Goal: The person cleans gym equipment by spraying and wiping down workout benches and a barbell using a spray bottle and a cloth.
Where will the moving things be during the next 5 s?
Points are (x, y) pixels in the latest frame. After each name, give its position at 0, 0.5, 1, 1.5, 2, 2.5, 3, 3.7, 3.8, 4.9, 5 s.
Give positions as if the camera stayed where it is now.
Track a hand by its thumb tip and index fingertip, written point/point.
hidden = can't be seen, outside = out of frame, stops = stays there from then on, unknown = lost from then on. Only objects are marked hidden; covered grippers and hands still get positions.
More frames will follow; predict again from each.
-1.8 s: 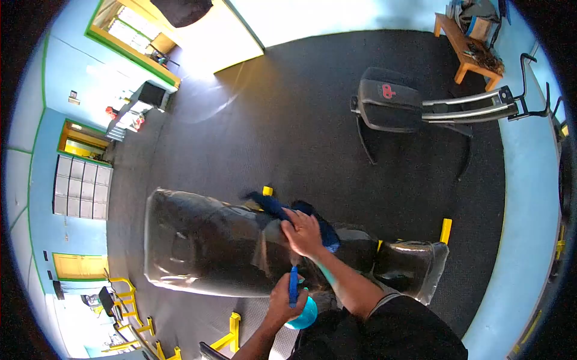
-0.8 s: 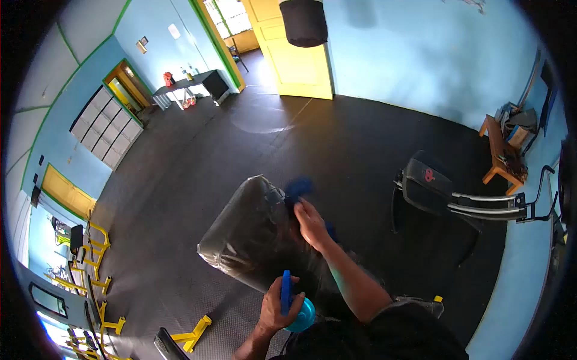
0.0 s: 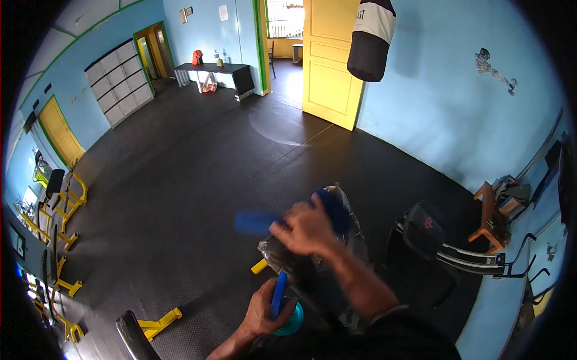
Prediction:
teal spray bottle with blue trigger: (285, 310) (254, 312) (272, 312) (325, 348) (329, 351) (335, 355) (334, 351) (320, 359) (321, 359) (307, 350) (302, 348)
blue and gray cloth: (311, 216) (317, 202) (305, 274) (328, 329) (337, 344) (350, 339) (364, 333) (360, 312) (352, 324) (363, 311) (366, 289)
left hand: (296, 305)/(288, 282) (263, 311)/(261, 291) (277, 307)/(274, 285) (327, 349)/(331, 333) (328, 352)/(333, 343) (335, 358)/(339, 348) (336, 355)/(342, 342) outside/(330, 346) (328, 359)/(332, 345) (319, 347)/(317, 330) (315, 345)/(314, 328)
right hand: (276, 230)/(286, 220) (289, 216)/(297, 207) (261, 285)/(267, 265) (317, 339)/(315, 327) (338, 343)/(341, 341) (352, 343)/(354, 341) (366, 332)/(369, 327) (345, 318)/(355, 311) (340, 329)/(349, 323) (350, 307)/(356, 299) (346, 289)/(353, 279)

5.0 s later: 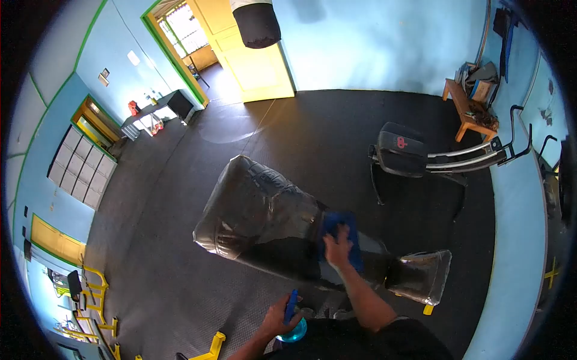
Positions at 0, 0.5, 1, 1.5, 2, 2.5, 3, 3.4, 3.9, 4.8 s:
teal spray bottle with blue trigger: (291, 321) (255, 316) (234, 299) (208, 282) (202, 285) (173, 294) (177, 321) (166, 309) (140, 283) (111, 267)
blue and gray cloth: (341, 238) (298, 241) (281, 258) (274, 177) (240, 167) (218, 252) (185, 292) (157, 280) (140, 273) (109, 253)
left hand: (302, 314)/(295, 297) (265, 314)/(264, 296) (240, 298)/(244, 280) (213, 281)/(212, 264) (207, 283)/(205, 265) (180, 291)/(161, 269) (178, 312)/(170, 297) (163, 297)/(161, 288) (136, 272)/(135, 268) (109, 261)/(109, 258)
right hand: (317, 245)/(323, 233) (279, 257)/(286, 238) (257, 267)/(270, 256) (265, 180)/(272, 169) (229, 179)/(240, 164) (191, 276)/(197, 269) (179, 284)/(183, 288) (151, 263)/(154, 272) (152, 270)/(149, 270) (112, 246)/(110, 248)

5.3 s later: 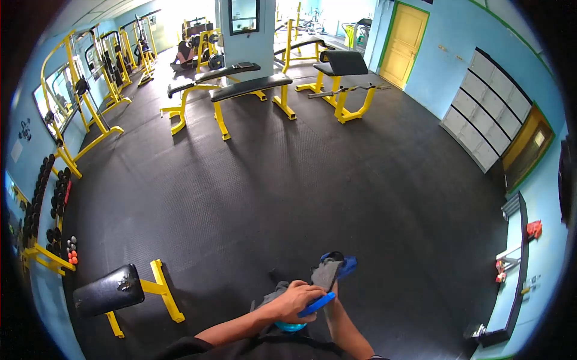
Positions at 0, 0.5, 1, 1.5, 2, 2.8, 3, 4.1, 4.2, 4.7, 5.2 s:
teal spray bottle with blue trigger: (298, 318) (348, 189) (352, 123) (319, 72) (304, 63) (246, 90) (241, 97) (241, 111) (240, 111) (225, 123) (217, 145)
blue and gray cloth: (332, 270) (351, 164) (345, 102) (321, 75) (300, 76) (271, 67) (264, 73) (261, 81) (259, 80) (250, 96) (244, 111)
flat black bench with yellow legs: (252, 87) (252, 87) (252, 87) (252, 87) (252, 87) (252, 87) (252, 87) (245, 107) (244, 108) (233, 124) (231, 143)
left hand: (313, 315)/(326, 296) (362, 190)/(375, 177) (360, 124)/(364, 116) (323, 72)/(325, 67) (309, 63)/(313, 60) (245, 88)/(237, 92) (238, 95)/(234, 101) (238, 109)/(240, 111) (237, 109)/(240, 111) (224, 121)/(225, 123) (216, 143)/(218, 146)
right hand: (323, 272)/(316, 266) (373, 215)/(358, 214) (350, 104)/(336, 108) (328, 82)/(316, 83) (296, 76)/(294, 78) (273, 65)/(271, 67) (265, 72)/(264, 73) (256, 83)/(259, 86) (254, 82)/(258, 84) (244, 97)/(249, 100) (238, 111)/(245, 114)

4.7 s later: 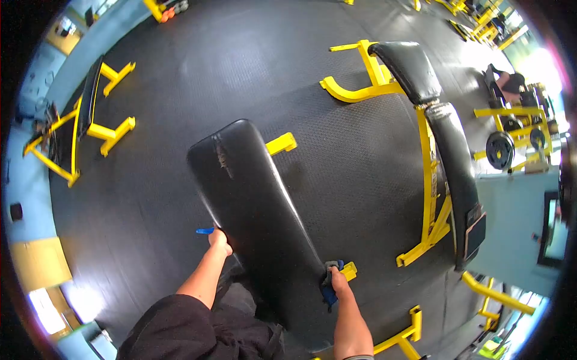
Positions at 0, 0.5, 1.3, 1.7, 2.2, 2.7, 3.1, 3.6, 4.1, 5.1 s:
teal spray bottle with blue trigger: (206, 231) (178, 210) (189, 263) (245, 350) (247, 349) (247, 348) (239, 346) (226, 335) (210, 316) (185, 286)
blue and gray cloth: (331, 283) (281, 264) outside outside (252, 359) (293, 334) (284, 332) (290, 316) (271, 296) (233, 272)
flat black bench with yellow legs: (265, 232) (231, 223) (246, 227) stops
left hand: (218, 226)/(224, 227) (192, 204)/(197, 206) (193, 262)/(190, 246) (251, 350)/(264, 345) (256, 348)/(261, 345) (255, 349)/(262, 344) (247, 347)/(255, 341) (232, 336)/(243, 332) (218, 320)/(228, 315) (194, 289)/(201, 283)
right hand: (330, 269)/(327, 274) (281, 251)/(283, 261) outside outside outside (281, 332)/(293, 331) (269, 327)/(284, 329) (272, 312)/(285, 310) (249, 296)/(270, 294) (227, 270)/(244, 270)

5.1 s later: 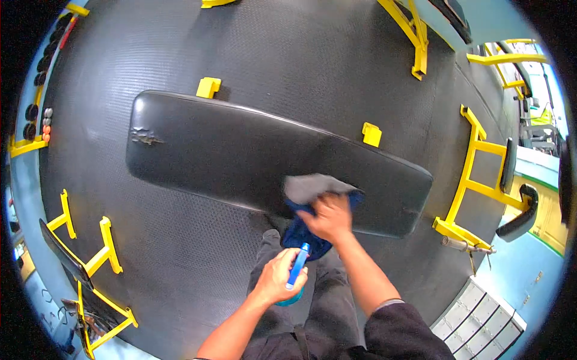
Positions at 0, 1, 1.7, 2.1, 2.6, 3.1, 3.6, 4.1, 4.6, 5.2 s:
teal spray bottle with blue trigger: (292, 280) (215, 247) (181, 228) (143, 224) (125, 214) (117, 211) (113, 213) (109, 227) (97, 229) (186, 206)
blue and gray cloth: (316, 207) (272, 196) (257, 143) (240, 158) (218, 139) (164, 126) (152, 119) (192, 112) (105, 120) (224, 97)
left hand: (305, 272)/(302, 256) (225, 234)/(219, 215) (189, 216)/(187, 199) (150, 214)/(149, 195) (129, 206)/(132, 190) (119, 205)/(121, 190) (114, 209)/(115, 194) (110, 219)/(109, 207) (99, 220)/(99, 207) (198, 199)/(200, 181)
right hand: (309, 211)/(322, 192) (268, 219)/(261, 197) (239, 140)/(252, 120) (225, 153)/(240, 134) (205, 130)/(218, 109) (156, 119)/(163, 100) (146, 120)/(143, 100) (185, 97)/(182, 92) (103, 93)/(104, 106) (230, 99)/(236, 102)

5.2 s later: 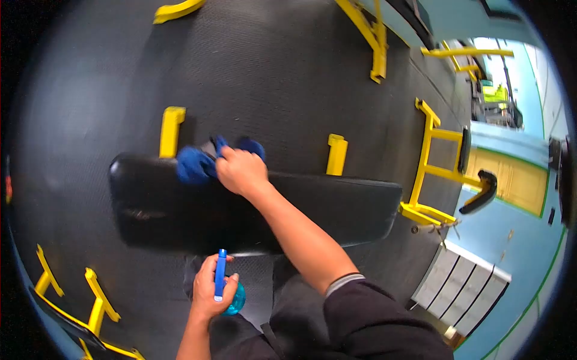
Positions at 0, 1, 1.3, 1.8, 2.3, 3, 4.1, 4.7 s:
teal spray bottle with blue trigger: (226, 289) (366, 258) (264, 295) (114, 329) (142, 345) outside (412, 336) (439, 312)
blue and gray cloth: (215, 160) (383, 234) (306, 250) (103, 244) (184, 321) outside outside (440, 325)
left hand: (235, 280)/(228, 261) (368, 261)/(368, 245) (274, 288)/(270, 269) (110, 319)/(103, 310) (146, 338)/(139, 325) outside (411, 339)/(414, 332) (439, 312)/(442, 307)
right hand: (224, 164)/(227, 162) (383, 240)/(384, 234) (297, 253)/(306, 248) (108, 246)/(105, 240) (193, 315)/(196, 313) outside outside/(404, 353) (440, 327)/(440, 322)

